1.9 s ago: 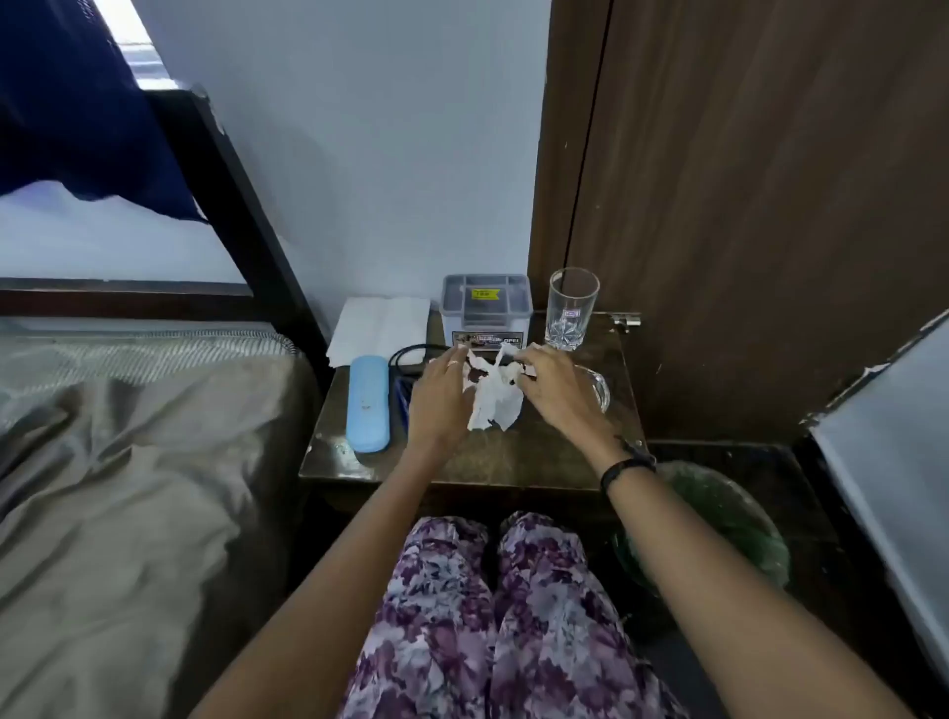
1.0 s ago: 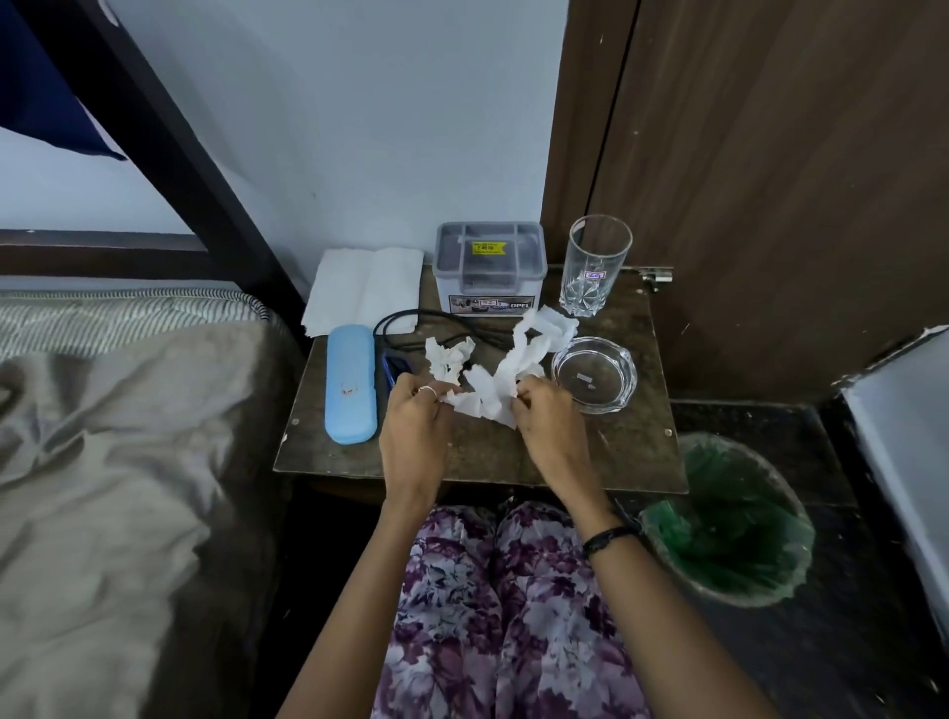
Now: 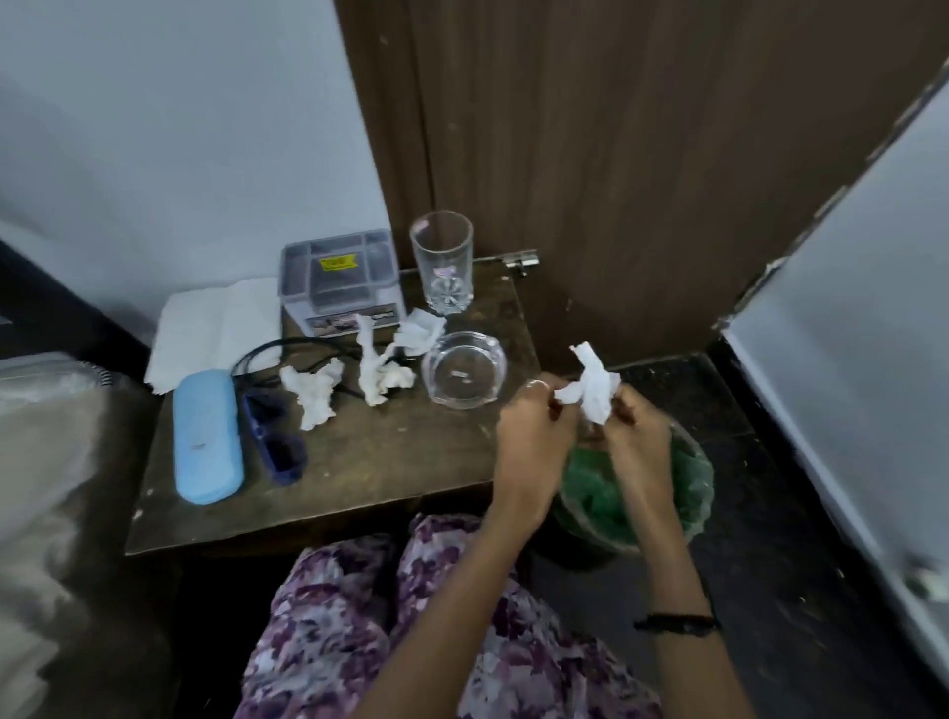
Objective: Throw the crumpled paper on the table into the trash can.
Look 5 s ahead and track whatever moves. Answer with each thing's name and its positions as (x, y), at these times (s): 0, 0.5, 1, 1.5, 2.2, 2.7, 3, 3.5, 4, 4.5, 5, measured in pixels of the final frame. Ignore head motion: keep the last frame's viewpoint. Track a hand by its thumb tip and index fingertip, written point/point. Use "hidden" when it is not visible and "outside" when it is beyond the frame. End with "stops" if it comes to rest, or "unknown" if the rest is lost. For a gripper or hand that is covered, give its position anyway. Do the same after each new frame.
crumpled white paper: (593, 387) (655, 465) (590, 479) stops
long twisted crumpled white paper: (377, 368) (377, 368) (377, 368) (377, 368) (370, 361) (358, 345) (367, 358) (378, 348) (504, 349) (637, 454) hidden
small crumpled white paper: (420, 331) (420, 331) (420, 331) (420, 331) (420, 331) (420, 331) (429, 319) (486, 348) (559, 384) (650, 469) hidden
left hand: (572, 394)/(575, 385) (646, 472)/(641, 476) (612, 477)/(613, 459) (559, 383)/(566, 351) (360, 373)/(358, 364) (349, 364)/(350, 347) (356, 371)/(353, 370) (370, 362)/(371, 363) (508, 374)/(509, 365) (633, 469)/(629, 465) (633, 458)/(636, 430)
right hand: (586, 400)/(575, 388) (665, 477)/(655, 477) (642, 483)/(633, 470) (571, 372)/(560, 355) (396, 353)/(386, 344) (397, 344)/(392, 338) (425, 319)/(422, 305) (440, 310)/(436, 311) (555, 353)/(547, 343) (662, 454)/(653, 444) (651, 458)/(640, 450)

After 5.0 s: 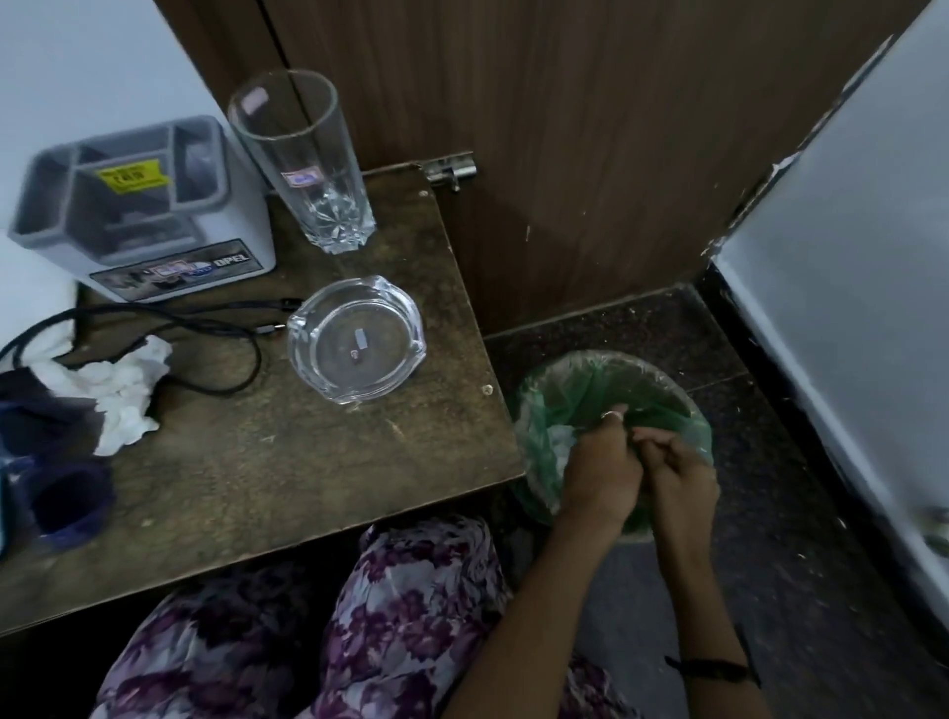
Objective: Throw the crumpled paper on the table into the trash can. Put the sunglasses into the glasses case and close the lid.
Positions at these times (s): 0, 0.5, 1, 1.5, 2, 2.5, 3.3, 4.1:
crumpled white paper: (119, 390) (119, 390) (137, 381) (204, 340) (666, 425) (608, 470) hidden hidden
left hand: (621, 441)/(625, 401) (207, 401)/(208, 347) (116, 420)/(108, 421) (134, 364)/(133, 378) (629, 443)/(631, 449) (590, 464)/(594, 446) (279, 470)/(277, 432) outside
right hand: (646, 439)/(631, 429) (230, 388)/(219, 378) (116, 382)/(127, 348) (241, 340)/(234, 345) (664, 422)/(679, 426) (643, 465)/(636, 451) (317, 427)/(291, 417) outside

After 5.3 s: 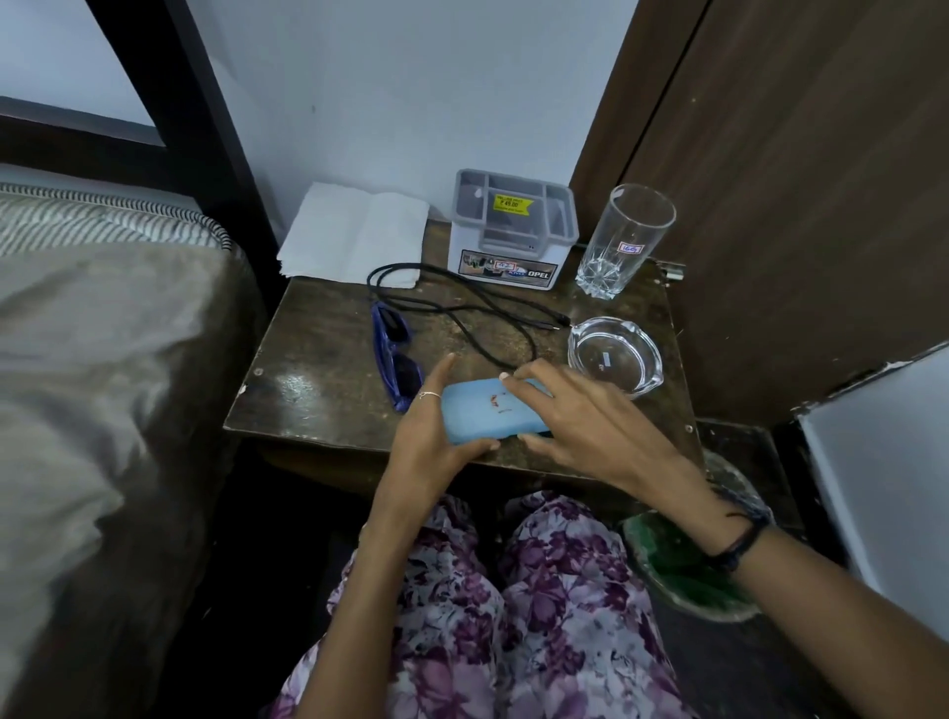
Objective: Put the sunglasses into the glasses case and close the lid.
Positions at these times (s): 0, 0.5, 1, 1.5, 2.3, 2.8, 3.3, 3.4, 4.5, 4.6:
light blue glasses case: (507, 406) (505, 400) (512, 398) (510, 386) (512, 387) (516, 391) (508, 386) (508, 385) (512, 391) (512, 392)
dark blue sunglasses: (394, 356) (394, 356) (394, 356) (394, 356) (372, 351) (505, 371) (499, 410) stops
left hand: (499, 438)/(453, 350) (502, 437)/(447, 344) (500, 442)/(435, 338) (501, 437)/(435, 338) (500, 440)/(438, 344) (502, 438)/(444, 350) (501, 443)/(452, 376) (500, 441)/(448, 376) (505, 439)/(436, 349) (504, 437)/(437, 348)
right hand: (533, 443)/(514, 381) (540, 433)/(520, 374) (526, 390)/(508, 350) (496, 323)/(490, 316) (385, 331)/(379, 331) (514, 353)/(502, 355) (505, 394)/(493, 389) (507, 389)/(497, 384) (565, 358)/(540, 336) (573, 368)/(546, 340)

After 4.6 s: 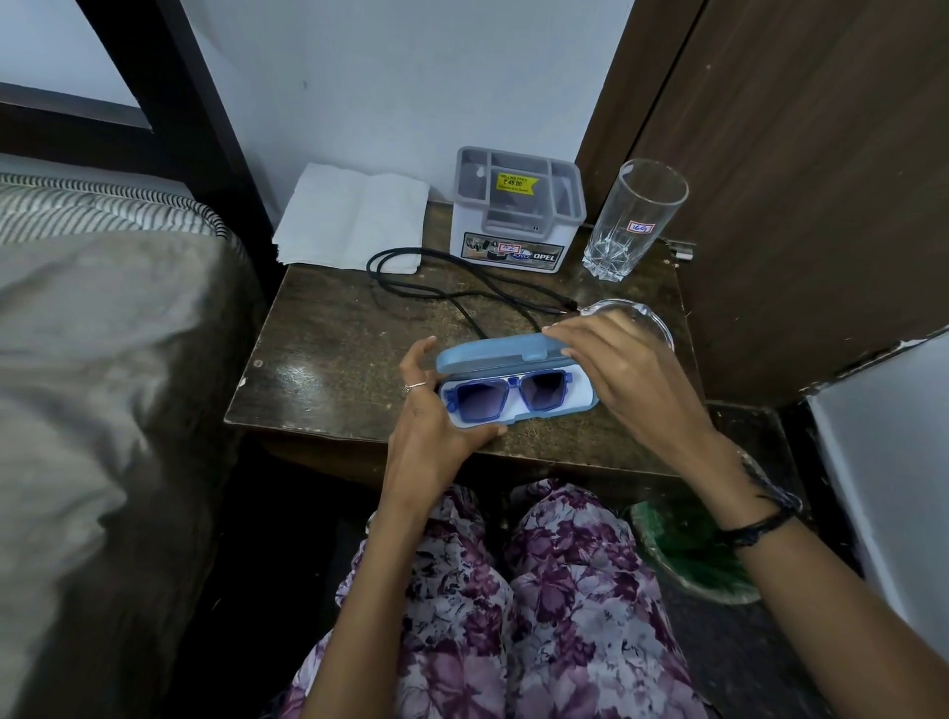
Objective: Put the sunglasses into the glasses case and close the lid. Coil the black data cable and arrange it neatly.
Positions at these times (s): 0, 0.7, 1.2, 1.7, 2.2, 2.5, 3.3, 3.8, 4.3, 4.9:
light blue glasses case: (517, 379) (521, 388) (524, 388) (523, 389) (511, 377) (447, 350) (348, 323) (320, 332) stops
left hand: (511, 427)/(440, 337) (501, 418)/(476, 359) (479, 417)/(476, 356) (484, 419)/(489, 363) (470, 405)/(472, 358) (423, 389)/(421, 348) (360, 385)/(291, 342) (344, 385)/(273, 350) (395, 370)/(383, 344) (503, 314)/(512, 296)
right hand: (581, 355)/(553, 326) (577, 387)/(559, 360) (565, 417)/(558, 353) (563, 419)/(554, 359) (549, 401)/(554, 342) (498, 357)/(528, 336) (354, 315)/(381, 309) (348, 320)/(363, 314) (486, 330)/(487, 334) (545, 281)/(537, 273)

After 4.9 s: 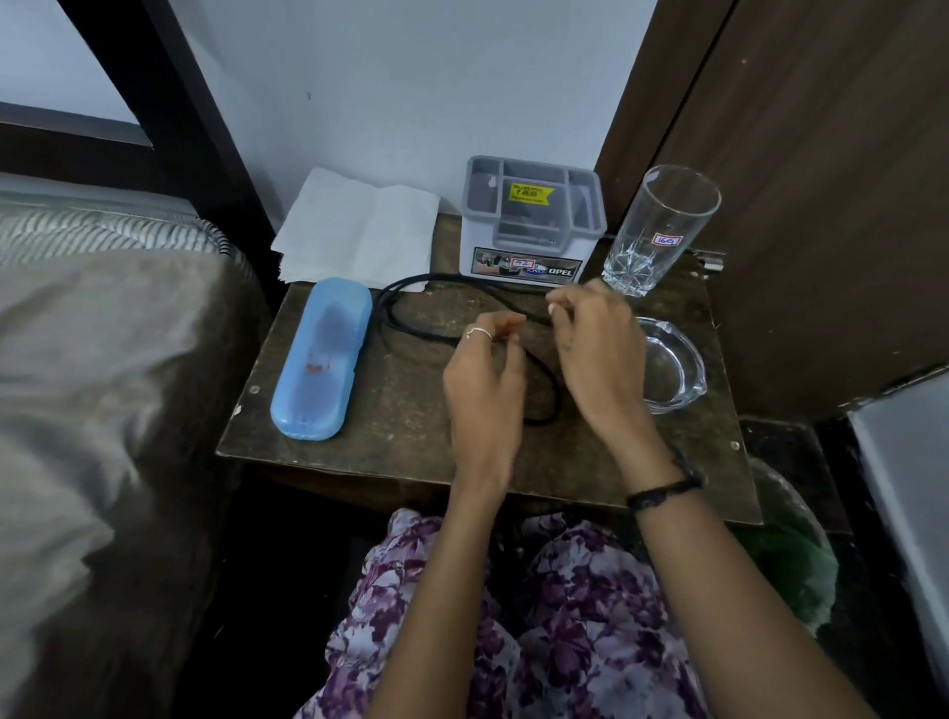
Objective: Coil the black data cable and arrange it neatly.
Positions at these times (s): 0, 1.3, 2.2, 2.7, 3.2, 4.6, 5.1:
black data cable: (474, 323) (472, 357) (494, 352) (480, 354) (489, 335) (470, 354) (430, 310)
left hand: (513, 338)/(523, 318) (494, 299)/(518, 302) (477, 305)/(503, 322) (487, 293)/(533, 277) (497, 314)/(510, 305) (489, 304)/(521, 342) (441, 291)/(444, 258)
right hand: (560, 300)/(551, 291) (483, 290)/(462, 293) (488, 314)/(502, 308) (507, 304)/(477, 312) (502, 340)/(526, 344) (505, 298)/(511, 295) (471, 375)/(457, 388)

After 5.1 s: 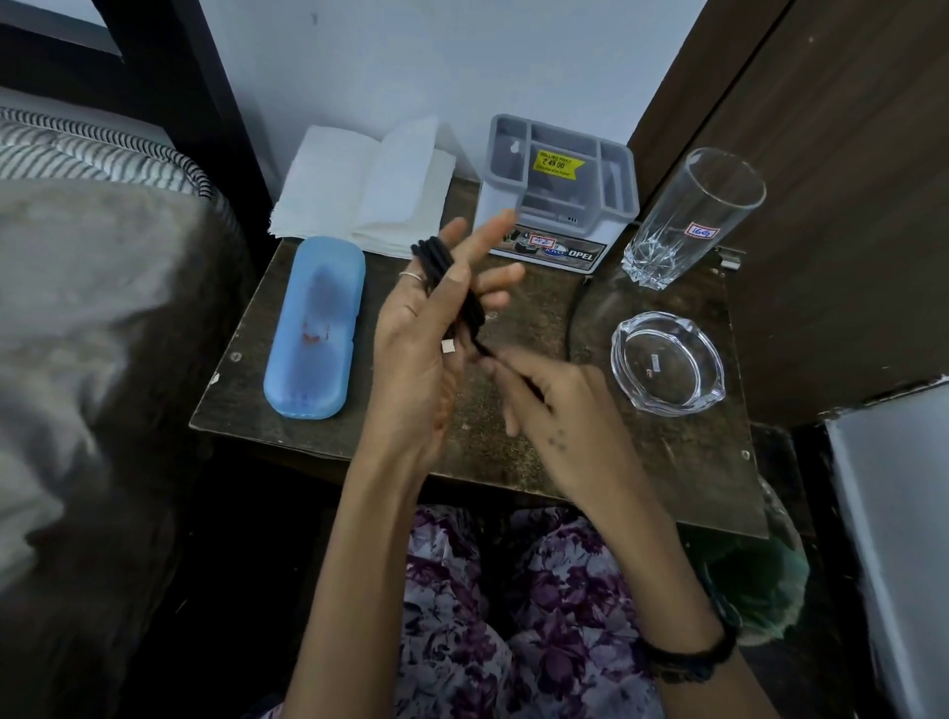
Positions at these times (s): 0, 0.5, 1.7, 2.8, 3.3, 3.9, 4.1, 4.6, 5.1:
black data cable: (452, 286) (470, 336) (449, 308) (517, 361) (516, 362) (497, 345) (497, 346) (508, 350) (519, 343)
left hand: (468, 265)/(472, 227) (491, 296)/(511, 321) (469, 311)/(487, 282) (517, 322)/(521, 353) (524, 316)/(528, 362) (500, 303)/(507, 347) (498, 303)/(507, 344) (516, 312)/(519, 352) (520, 311)/(524, 339)
right hand: (489, 362)/(470, 375) (559, 241)/(553, 239) (530, 338)/(525, 331) (555, 307)/(545, 296) (536, 335)/(522, 325) (493, 406)/(534, 329) (476, 419)/(525, 332) (557, 345)/(565, 329) (636, 319)/(658, 301)

